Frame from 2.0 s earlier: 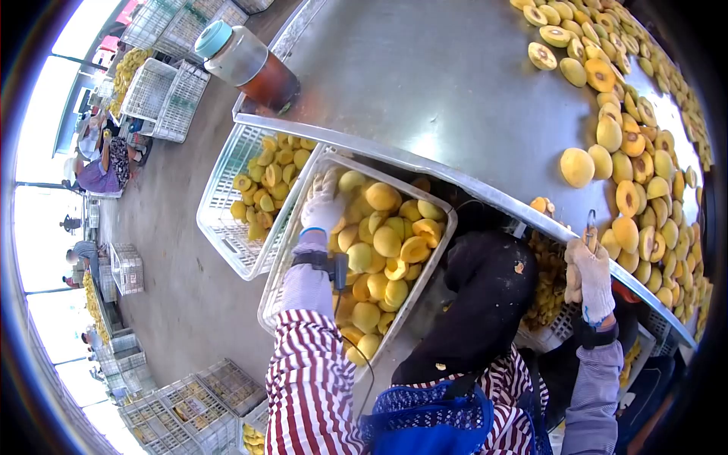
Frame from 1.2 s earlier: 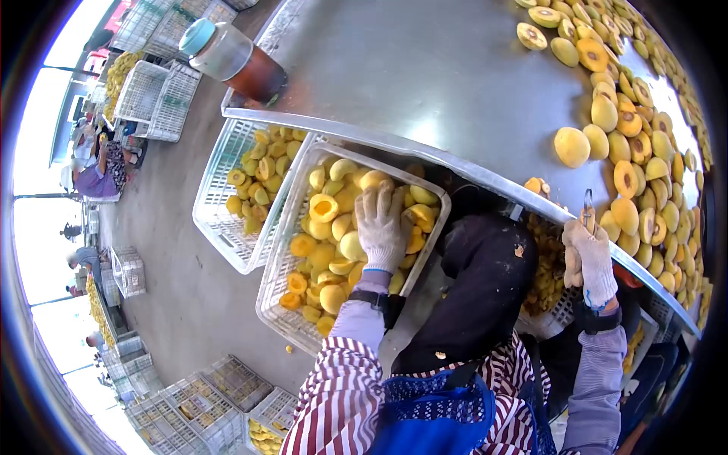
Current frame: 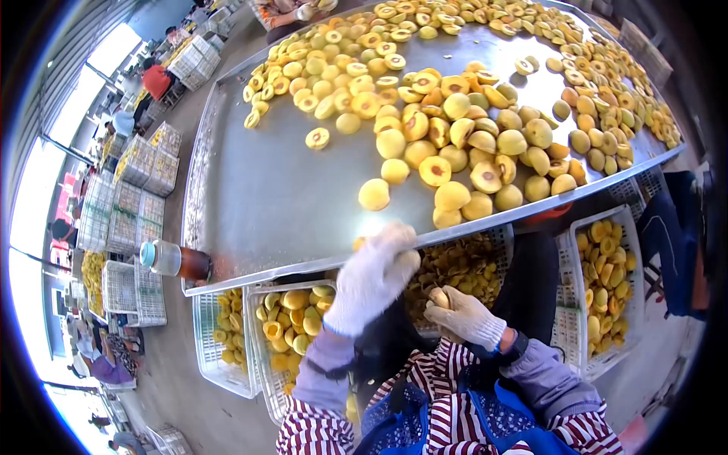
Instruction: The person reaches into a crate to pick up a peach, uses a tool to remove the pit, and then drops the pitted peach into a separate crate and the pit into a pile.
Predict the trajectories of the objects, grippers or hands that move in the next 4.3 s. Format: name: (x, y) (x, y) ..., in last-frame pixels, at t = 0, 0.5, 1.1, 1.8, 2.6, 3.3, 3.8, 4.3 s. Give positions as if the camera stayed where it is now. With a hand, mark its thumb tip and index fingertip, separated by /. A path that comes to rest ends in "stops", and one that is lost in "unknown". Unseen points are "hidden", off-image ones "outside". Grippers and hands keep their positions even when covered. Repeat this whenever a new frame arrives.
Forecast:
pitting tool with wooden handle and metal loop: (438, 297) (482, 283) (467, 299) (471, 313) (462, 302) (495, 313) (495, 315) (500, 336)
yellow peach half: (373, 195) (384, 200) (449, 285) (467, 295) (457, 289) (475, 290) (492, 295) (514, 309)
left hand: (412, 262)/(407, 235) (381, 177)/(385, 178) (438, 253)/(465, 248) (479, 268)/(488, 265) (481, 278)/(473, 248) (497, 288)/(493, 259) (505, 284)/(505, 263) (525, 315)/(533, 286)
right hand: (427, 310)/(432, 306) (472, 298)/(469, 293) (455, 319)/(463, 300) (460, 338)/(452, 326) (454, 318)/(451, 324) (482, 340)/(469, 344) (481, 333)/(482, 351) (496, 345)/(494, 360)

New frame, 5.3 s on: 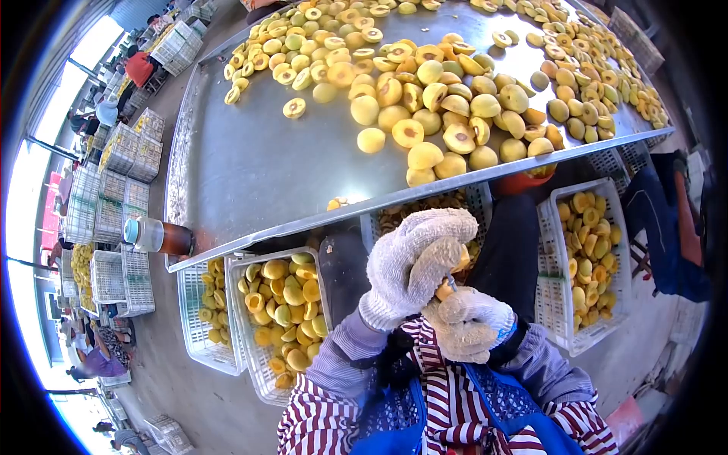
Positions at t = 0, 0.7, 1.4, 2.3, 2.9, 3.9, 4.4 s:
pitting tool with wooden handle and metal loop: (445, 289) (434, 293) hidden (469, 216) (456, 226) (454, 237) (460, 242)
yellow peach half: (458, 258) (295, 300) hidden hidden hidden hidden hidden
yellow peach half: hidden hidden hidden hidden (413, 138) (435, 213) (448, 228)
left hand: (447, 243)/(458, 223) (280, 293)/(274, 280) (381, 300)/(383, 280) (440, 132)/(436, 118) (427, 152)/(409, 126) (403, 188)/(429, 174) (429, 206)/(442, 192)
right hand: (447, 304)/(443, 321) (431, 324)/(439, 334) (394, 315)/(397, 308) (471, 229)/(466, 234) (453, 236)/(447, 238) (443, 259)/(453, 241) (447, 264)/(459, 241)

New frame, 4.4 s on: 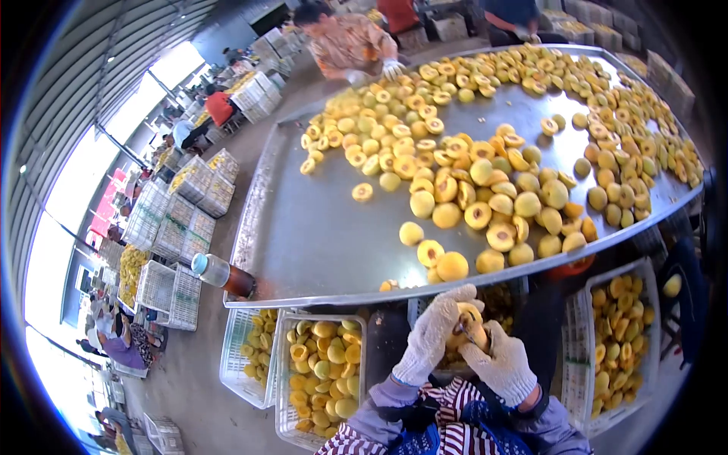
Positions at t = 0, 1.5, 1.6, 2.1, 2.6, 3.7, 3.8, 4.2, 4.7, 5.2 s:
pitting tool with wooden handle and metal loop: (475, 333) (447, 335) (449, 334) (440, 338) (442, 348) (459, 354) (456, 354) (454, 351) (448, 360) (452, 365)
yellow peach half: (464, 323) hidden hidden (410, 322) (429, 333) (450, 350) (454, 340) (448, 338) (440, 335) (456, 345)
left hand: (448, 307)/(467, 293) (434, 321)/(444, 308) (428, 316)/(443, 306) (370, 292)/(421, 288) (402, 301)/(437, 301) (460, 325)/(457, 303) (462, 320)/(459, 302) (459, 320)/(456, 300) (453, 328)/(451, 304) (431, 325)/(463, 308)
right hand: (461, 350)/(476, 332) (438, 341)/(448, 338) (435, 339)/(447, 338) (425, 357)/(444, 342) (436, 363)/(447, 350) (442, 372)/(451, 386) (438, 375)/(452, 387) (442, 367)/(446, 383) (440, 372)/(448, 392) (449, 382)/(447, 400)

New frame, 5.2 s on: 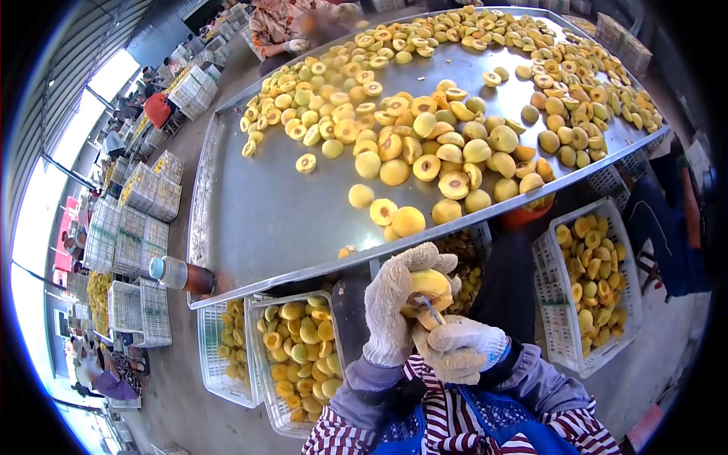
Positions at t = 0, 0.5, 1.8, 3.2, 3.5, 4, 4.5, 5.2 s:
pitting tool with wooden handle and metal loop: (429, 315) (434, 301) (419, 283) (421, 292) (426, 290) (420, 288) (415, 289) (425, 311)
yellow peach half with red pit: (383, 212) (383, 212) (372, 222) (407, 268) (415, 266) (409, 264) (399, 271) (425, 291)
left hand: (395, 271)/(427, 252) (406, 250)/(436, 241) (370, 220)/(356, 215) (379, 261)/(398, 240) (403, 255)/(402, 240) (379, 252)/(401, 240) (368, 252)/(389, 235) (399, 272)/(432, 255)
right hand: (430, 334)/(433, 355) (441, 315)/(433, 338) (407, 305)/(413, 308) (404, 314)/(410, 313) (408, 317)/(415, 321) (406, 320)/(408, 318) (400, 306)/(403, 304) (431, 331)/(432, 345)

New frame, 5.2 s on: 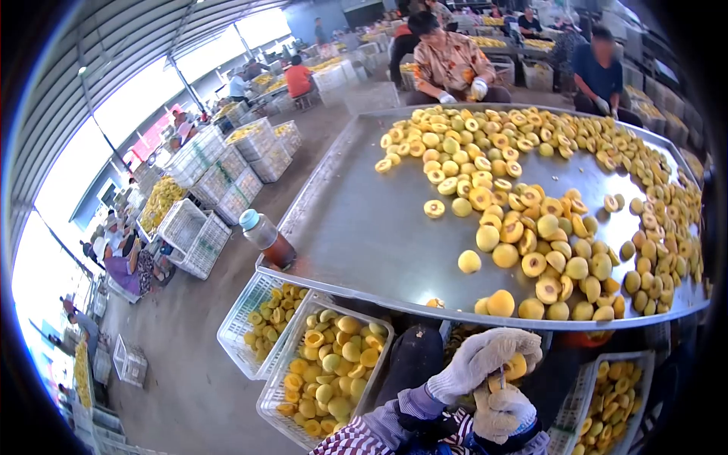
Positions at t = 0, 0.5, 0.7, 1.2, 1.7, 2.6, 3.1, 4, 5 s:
pitting tool with wooden handle and metal loop: (498, 382) (487, 376) (487, 370) (507, 362) (512, 364) (513, 354) (515, 362) (486, 374) (493, 390)
pale yellow peach half: (469, 262) (469, 262) (469, 262) (469, 262) (470, 257) (495, 313) (498, 348) (473, 350) (478, 359)
large golden peach half: (500, 303) (500, 303) (502, 302) (507, 282) (521, 287) stops
left hand: (509, 344)/(530, 342) (413, 326)/(410, 317) (502, 322)/(506, 307) (504, 288)/(505, 269) (499, 278)/(493, 259) (495, 305)/(508, 296) (498, 364)/(499, 339) (459, 329)/(485, 319) (516, 365)/(525, 359)
right hand: (494, 399)/(487, 411) (475, 395)/(472, 402) (476, 383)/(469, 391) (491, 376)/(490, 380) (499, 375)/(497, 379) (495, 366)/(493, 367) (504, 365)/(498, 365) (470, 384)/(480, 380) (486, 401)/(484, 415)

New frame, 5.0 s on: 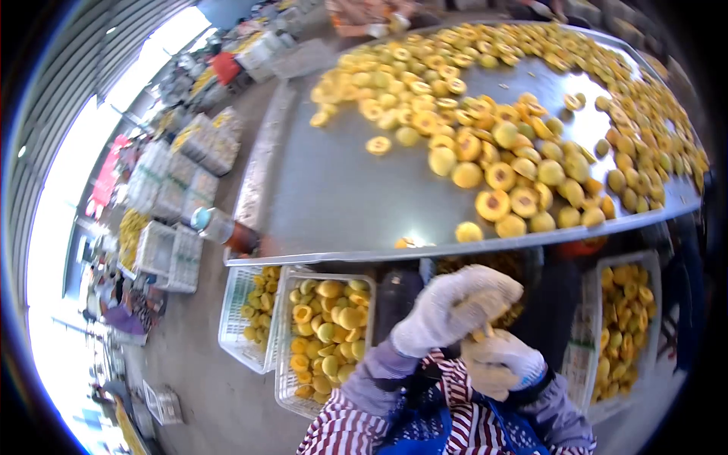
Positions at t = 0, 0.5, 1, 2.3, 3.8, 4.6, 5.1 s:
pitting tool with wooden handle and metal loop: (482, 332) (469, 333) (477, 311) (489, 299) (518, 298) (518, 280) (527, 290)
large golden peach half: (493, 204) (493, 204) (493, 204) (493, 204) (500, 200) (509, 247) (535, 257)
small yellow peach half: (469, 233) (469, 233) (464, 231) (478, 283) hidden hidden hidden
left hand: (498, 301)/(509, 290) (426, 266)/(461, 267) (471, 247)/(470, 237) (479, 249)/(494, 240) (506, 206)/(485, 185) (500, 235)/(500, 223) (530, 261)/(523, 235)
right hand: (477, 347)/(479, 363) (471, 352)/(472, 352) (473, 335)/(472, 346) (475, 308)/(476, 308) (505, 313)/(506, 322) (503, 291)/(499, 295) (513, 302)/(506, 314)

